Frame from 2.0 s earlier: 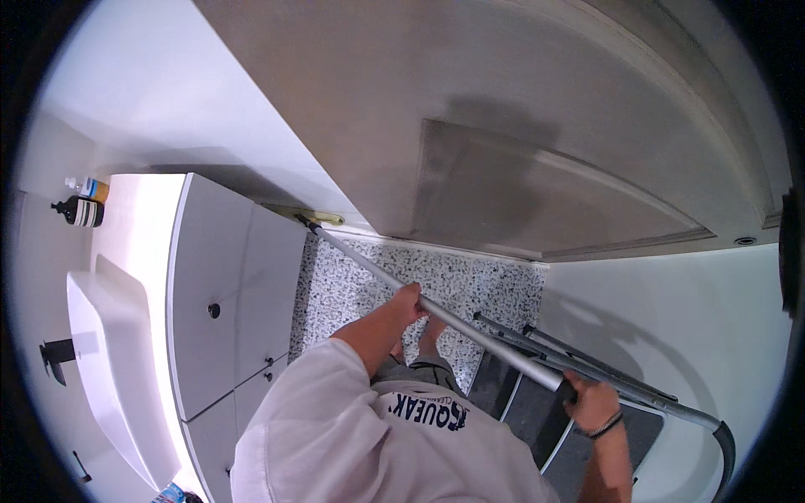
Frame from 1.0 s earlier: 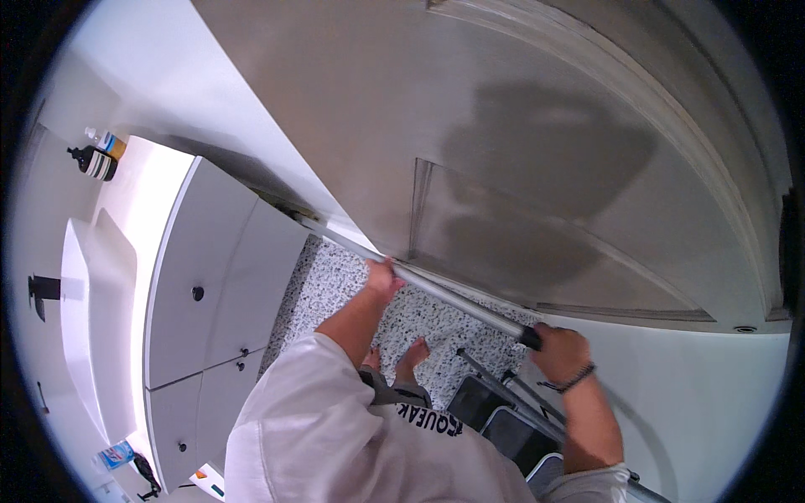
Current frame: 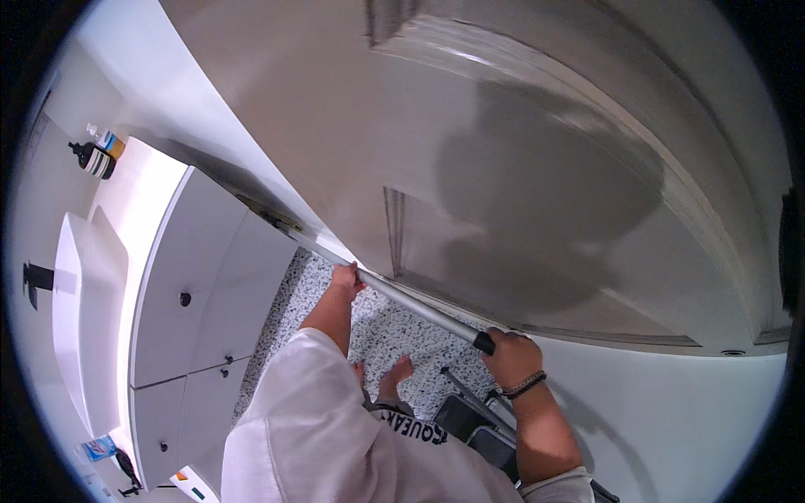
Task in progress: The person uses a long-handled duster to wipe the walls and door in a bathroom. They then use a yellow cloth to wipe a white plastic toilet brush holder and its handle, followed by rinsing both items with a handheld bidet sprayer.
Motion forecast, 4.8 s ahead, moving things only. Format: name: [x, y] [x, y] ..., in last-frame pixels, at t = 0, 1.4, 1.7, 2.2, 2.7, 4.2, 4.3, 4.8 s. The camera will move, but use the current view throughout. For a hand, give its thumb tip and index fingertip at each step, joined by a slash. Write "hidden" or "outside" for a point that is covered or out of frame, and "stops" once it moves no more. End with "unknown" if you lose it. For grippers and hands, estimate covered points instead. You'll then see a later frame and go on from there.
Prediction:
long-handled flat mop with yellow pad: [362, 275] [396, 359] [386, 394] [384, 351] [400, 347] [391, 321] stops
left hand: [354, 261]/[354, 260] [423, 344]/[424, 342] [408, 371]/[411, 377] [400, 331]/[407, 336] [417, 329]/[424, 336] [390, 307]/[392, 310] [391, 309]/[382, 310] [388, 331]/[386, 314]
right hand: [487, 356]/[491, 339] outside/[598, 480] outside outside/[568, 485] [574, 502]/[588, 471] [498, 396]/[501, 384] [491, 391]/[495, 379] [483, 393]/[488, 383]

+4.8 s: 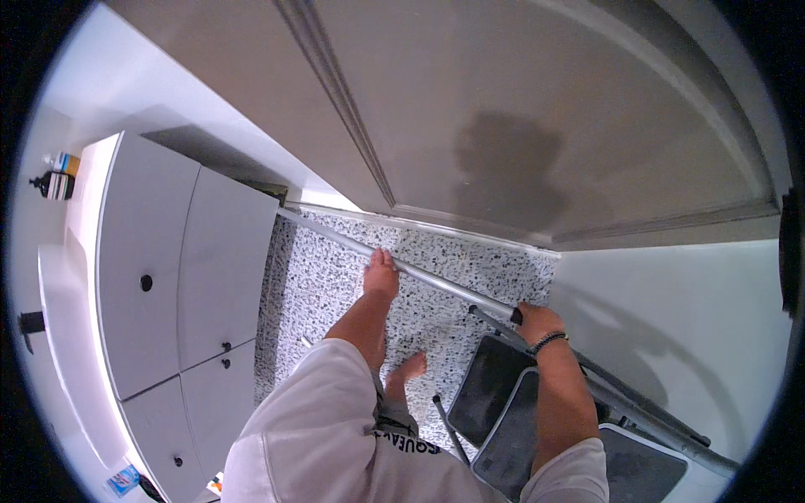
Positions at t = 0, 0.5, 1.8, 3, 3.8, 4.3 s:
long-handled flat mop with yellow pad: [395, 263] [484, 275] [457, 497] [81, 290] [106, 351] [106, 387]
brown panelled door: [516, 101] [516, 101] [516, 101] outside outside outside
left hand: [394, 272]/[387, 252] [517, 301]/[513, 280] outside/[420, 467] [116, 302]/[122, 306] [144, 367]/[148, 367] [147, 408]/[149, 406]
right hand: [524, 326]/[528, 312] [662, 367]/[663, 355] unknown

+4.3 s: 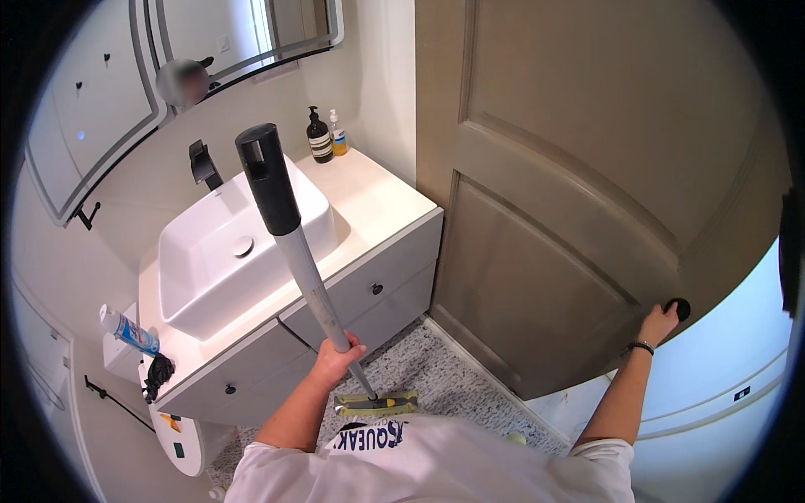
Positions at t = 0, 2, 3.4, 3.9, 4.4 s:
long-handled flat mop with yellow pad: [322, 308] [312, 306] [349, 350] [339, 329] [315, 341]
brown panelled door: [591, 189] [511, 73] [264, 202] stops
black rubber gloves: [159, 373] [159, 373] [167, 368] [138, 396] outside
left hand: [362, 350]/[355, 349] [366, 351]/[360, 354] [156, 379]/[152, 371] [134, 407]/[129, 403] outside
right hand: [658, 307]/[673, 301] [552, 251]/[561, 225] [355, 314]/[364, 297] [343, 282]/[346, 273] [302, 294]/[302, 283]

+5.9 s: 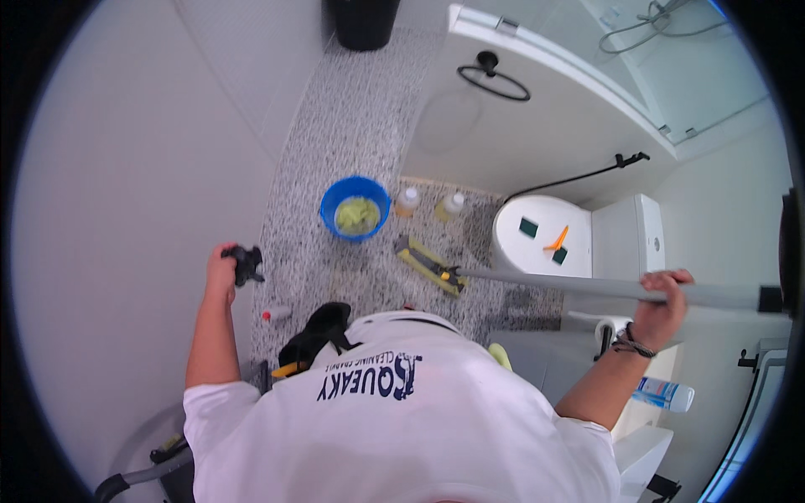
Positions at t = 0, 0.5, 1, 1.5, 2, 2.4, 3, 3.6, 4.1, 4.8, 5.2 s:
long-handled flat mop with yellow pad: [591, 287] [557, 163] [554, 136] [558, 133] [579, 111] [549, 107] [496, 77] [486, 140] stops
black rubber gloves: [245, 264] [289, 220] [350, 215] [362, 215] stops
left hand: [234, 261]/[236, 245] [286, 202]/[282, 190] [347, 186]/[337, 186] [324, 206]/[317, 201] [334, 188]/[326, 182] [355, 174]/[347, 169] [350, 189]/[338, 186] [335, 200]/[324, 198] [322, 208]/[320, 207] [340, 235]/[340, 237] [348, 242]/[343, 245]
right hand: [669, 280]/[676, 271] [586, 106]/[588, 102] [556, 86]/[563, 87] [556, 86]/[561, 86] [578, 65]/[582, 63] [542, 73]/[544, 75] [493, 65]/[500, 59] [522, 75]/[522, 69] [516, 220]/[516, 216] [430, 265]/[432, 264] [422, 298]/[423, 297]

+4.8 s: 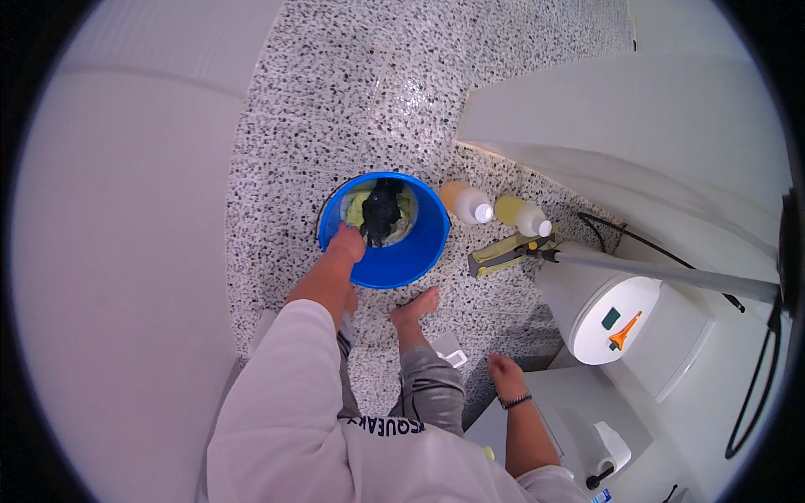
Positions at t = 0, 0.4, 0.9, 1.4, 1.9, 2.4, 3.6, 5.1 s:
yellow microfiber cloth: [357, 209] [354, 208] [398, 270] [496, 466] [444, 434] [482, 428] [505, 422] [448, 334]
white plastic toilet brush holder: [448, 351] [448, 351] [448, 351] [448, 351] [448, 351] [448, 351] [448, 351] [432, 350]
left hand: [351, 243]/[352, 240] [360, 233]/[352, 231] [361, 261]/[361, 262] [423, 447]/[424, 438] [435, 400]/[462, 356] [457, 448]/[480, 408] [505, 390]/[495, 394] [437, 341]/[440, 334]
right hand: [491, 365]/[492, 357] [466, 385]/[465, 379] [486, 499]/[485, 495] [396, 370]/[430, 328] [411, 441]/[414, 414] [505, 375]/[471, 346] [486, 433]/[481, 427] [415, 375]/[415, 369]

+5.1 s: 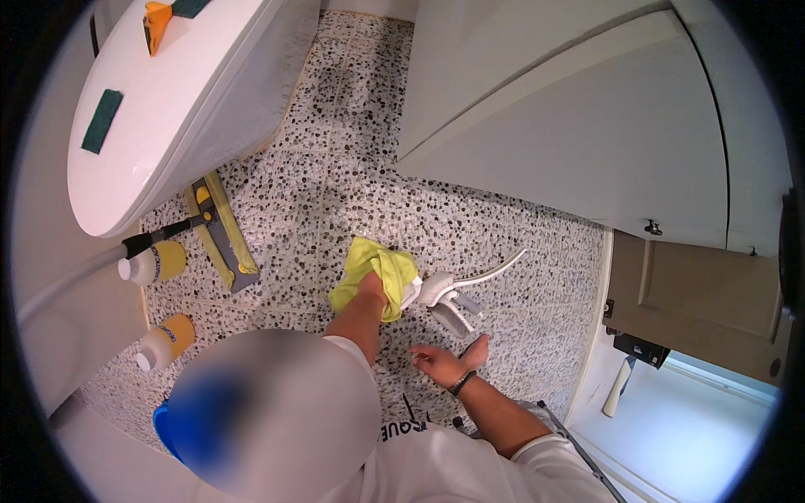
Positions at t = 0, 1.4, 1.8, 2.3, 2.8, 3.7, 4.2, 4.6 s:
yellow microfiber cloth: [374, 274] hidden hidden [373, 242] [343, 252] [370, 269] [372, 304] [395, 237]
white plastic toilet brush holder: [409, 289] [419, 320] [447, 261] [429, 277] [405, 264] [442, 290] [440, 304] [442, 281]
right hand: [413, 363]/[411, 352] [450, 280]/[454, 297] [505, 253]/[478, 244] [473, 267]/[451, 269] [434, 257]/[428, 259] [459, 274]/[466, 254] [457, 275]/[453, 252] [453, 257]/[450, 247]

